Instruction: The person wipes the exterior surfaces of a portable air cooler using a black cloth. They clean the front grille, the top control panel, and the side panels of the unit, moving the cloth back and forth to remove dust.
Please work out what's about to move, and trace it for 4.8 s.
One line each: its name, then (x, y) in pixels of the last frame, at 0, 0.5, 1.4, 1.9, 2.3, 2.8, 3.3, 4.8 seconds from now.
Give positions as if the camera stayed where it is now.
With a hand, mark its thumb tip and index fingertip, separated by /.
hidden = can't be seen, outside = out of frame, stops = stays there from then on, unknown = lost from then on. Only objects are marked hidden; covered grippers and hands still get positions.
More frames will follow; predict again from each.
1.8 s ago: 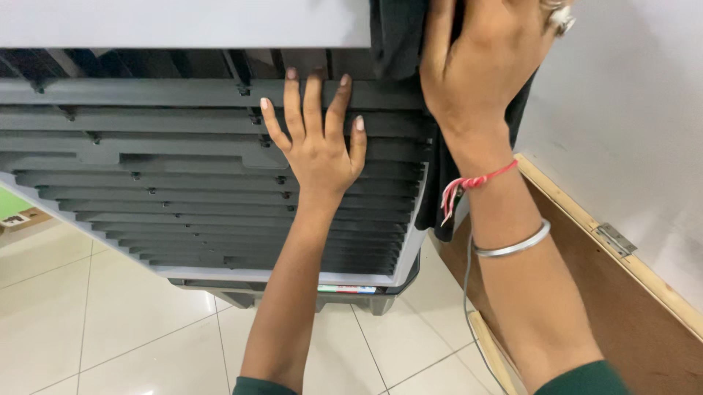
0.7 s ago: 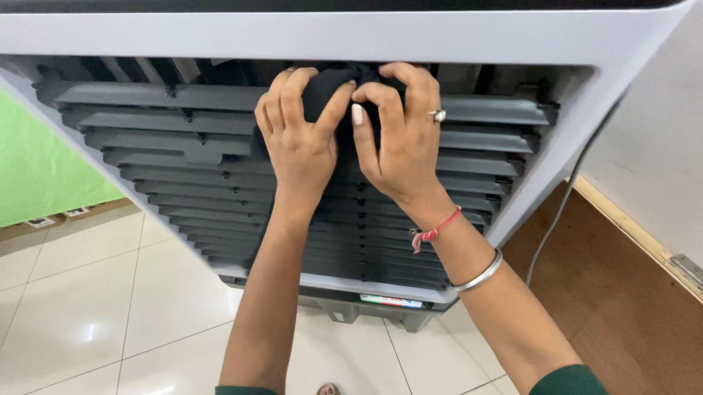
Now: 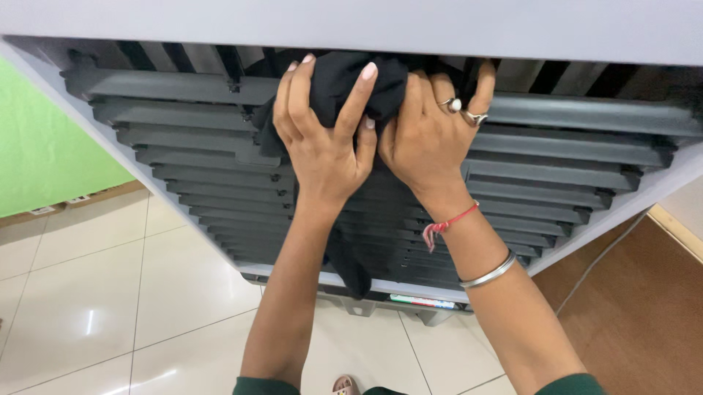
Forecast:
black cloth: (341, 104) (295, 91) (253, 99) (215, 110) (202, 103) (196, 98) (150, 90) (447, 96)
left hand: (356, 109)/(365, 71) (240, 100)/(235, 61) (275, 171)/(262, 131) (215, 166)/(191, 113) (218, 114)/(204, 75) (243, 126)/(214, 85) (176, 76)/(146, 47) (482, 118)/(478, 71)
right hand: (401, 100)/(407, 75) (268, 121)/(264, 67) (281, 110)/(252, 59) (242, 96)/(219, 58) (269, 75)/(248, 63) (294, 80)/(300, 80) (345, 108)/(335, 96) (636, 108)/(636, 61)

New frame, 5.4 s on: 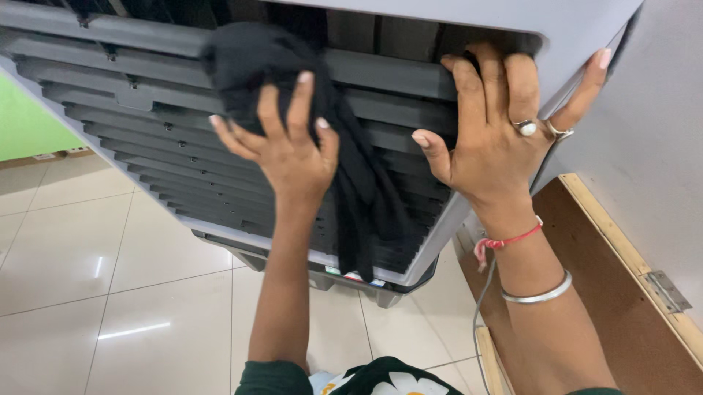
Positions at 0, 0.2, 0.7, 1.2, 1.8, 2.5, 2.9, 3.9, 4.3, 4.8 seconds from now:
black cloth: (302, 110) (300, 116) (328, 118) (401, 120) (257, 109) (178, 127) (118, 127) (49, 120) (143, 149) (195, 170)
left hand: (322, 121)/(313, 84) (325, 127)/(294, 93) (340, 140)/(337, 108) (432, 162)/(420, 110) (259, 112)/(243, 86) (238, 117)/(216, 84) (175, 118)/(147, 85) (79, 99)/(36, 74) (170, 150)/(136, 125) (226, 168)/(190, 144)
right hand: (425, 135)/(461, 70) (418, 141)/(458, 65) (414, 147)/(459, 63) (415, 159)/(452, 63) (443, 104)/(458, 71) (166, 48)/(155, 38) (112, 59)/(108, 34) (133, 63)/(85, 37) (139, 64)/(90, 39) (145, 62)/(93, 38)

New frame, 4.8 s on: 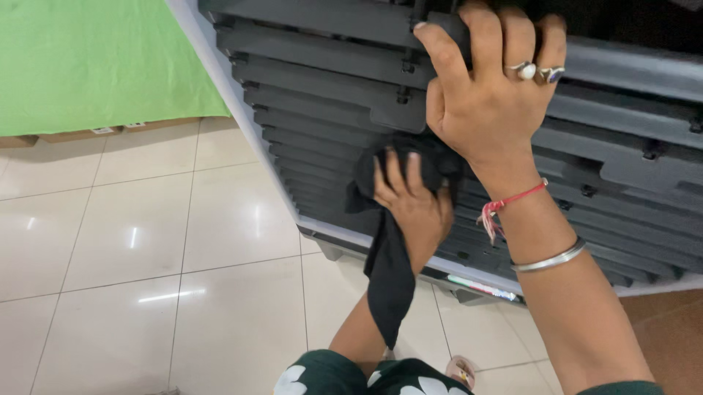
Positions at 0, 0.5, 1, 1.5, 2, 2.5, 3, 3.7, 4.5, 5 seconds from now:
black cloth: (401, 187) (291, 175) (479, 206) (443, 192) (538, 241) (503, 165) (666, 227) outside outside outside
dark grey louver slat set: (505, 143) (505, 143) (505, 143) (505, 143) (505, 143) (505, 143) (505, 143) (505, 143) (552, 114) (566, 111)
left hand: (433, 184)/(407, 157) (321, 162)/(286, 138) (527, 205)/(497, 174) (464, 177)/(439, 152) (542, 218)/(512, 198) (515, 122)/(499, 104) outside outside outside outside
right hand: (470, 67)/(435, 36) (471, 79)/(441, 37) (590, 87)/(576, 61) outside outside outside outside outside outside outside

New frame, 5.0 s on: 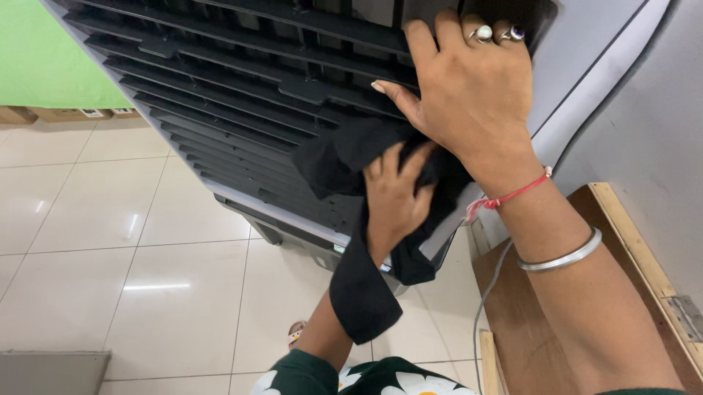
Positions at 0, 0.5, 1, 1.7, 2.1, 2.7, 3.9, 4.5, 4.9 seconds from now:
black cloth: (368, 176) (275, 157) (352, 167) (359, 187) (333, 175) (293, 165) (277, 160) (241, 136) (148, 115)
dark grey louver slat set: (233, 68) (230, 69) (236, 70) (241, 69) (245, 63) (236, 53) (212, 46) stops
left hand: (425, 178)/(420, 140) (287, 137)/(261, 112) (386, 142)/(378, 106) (380, 181)/(368, 156) (395, 196)/(368, 172) (333, 169)/(316, 146) (289, 168)/(288, 160) (254, 133)/(239, 117) (186, 116)/(162, 97)
right hand: (386, 89)/(429, 37) (384, 88)/(432, 38) (403, 54)/(433, 44) (400, 48)/(433, 52) (399, 36)/(430, 43) (399, 19)/(429, 21) (307, 152)/(292, 138) (272, 139)/(267, 114) (257, 134)/(253, 108)

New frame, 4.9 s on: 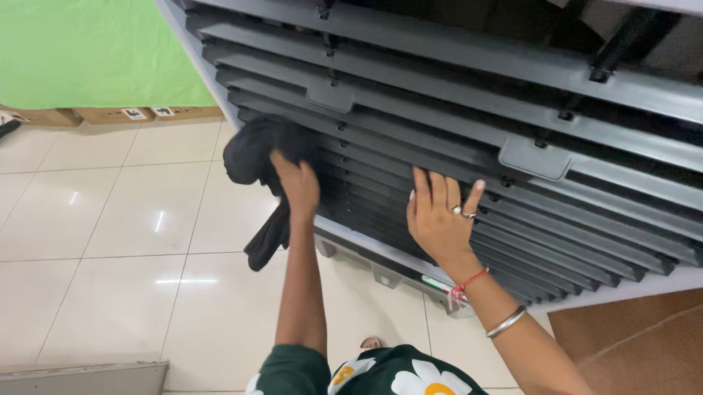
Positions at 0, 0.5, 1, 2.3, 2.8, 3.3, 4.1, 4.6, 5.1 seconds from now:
black cloth: (267, 162) (258, 167) (346, 201) (296, 190) (297, 199) (328, 199) (294, 189) (317, 211) (283, 195)
dark grey louver slat set: (428, 126) (432, 140) (422, 134) (441, 140) stops
dark grey louver slat set: (401, 219) (401, 219) (401, 219) (401, 219) (401, 219) (393, 230) stops
left hand: (304, 162)/(279, 143) (293, 166)/(280, 151) (362, 210)/(350, 193) (319, 197)/(306, 180) (320, 204)/(306, 185) (353, 209)/(343, 184) (332, 191)/(303, 176) (351, 213)/(340, 202) (316, 197)/(294, 194)
right hand: (412, 195)/(415, 170) (374, 176)/(379, 159) (373, 171)/(377, 161) (381, 223)/(371, 206) (398, 212)/(385, 192) (398, 210)/(394, 195) (398, 209)/(397, 193) (395, 204)/(396, 190) (394, 202)/(397, 190)

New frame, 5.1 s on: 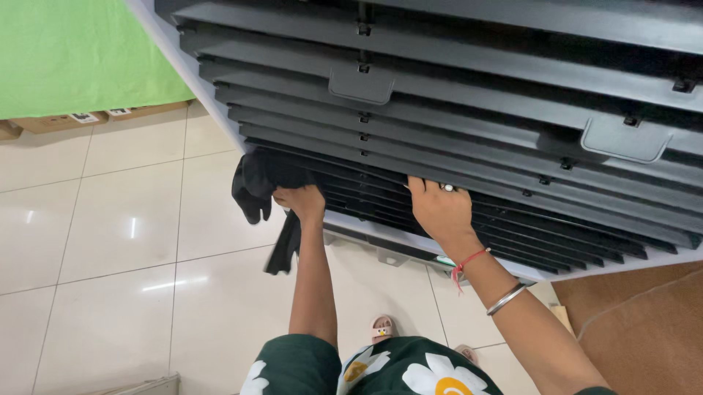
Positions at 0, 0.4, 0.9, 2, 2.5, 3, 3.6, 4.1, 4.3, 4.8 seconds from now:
black cloth: (270, 184) (324, 217) (267, 191) (318, 214) (372, 222) (403, 242) (412, 238) (480, 257) (456, 242) (466, 241)
dark grey louver slat set: (401, 206) (398, 205) (400, 204) (403, 203) (401, 198) (393, 202) (412, 202) (412, 202) (403, 194) (415, 197)
left hand: (307, 182)/(282, 182) (362, 206)/(351, 197) (306, 188)/(301, 191) (351, 218)/(348, 209) (399, 231)/(393, 216) (445, 252)/(440, 242) (430, 243)/(423, 242) (483, 259)/(485, 246) (478, 252)/(475, 241) (476, 256)/(472, 256)
right hand: (412, 179)/(414, 165) (414, 176)/(410, 164) (412, 178)/(413, 166) (411, 178)/(413, 164) (412, 175)/(414, 160) (417, 175)/(418, 162) (559, 242)/(551, 230) (581, 233)/(570, 215) (579, 229)/(570, 211) (584, 225)/(575, 207)

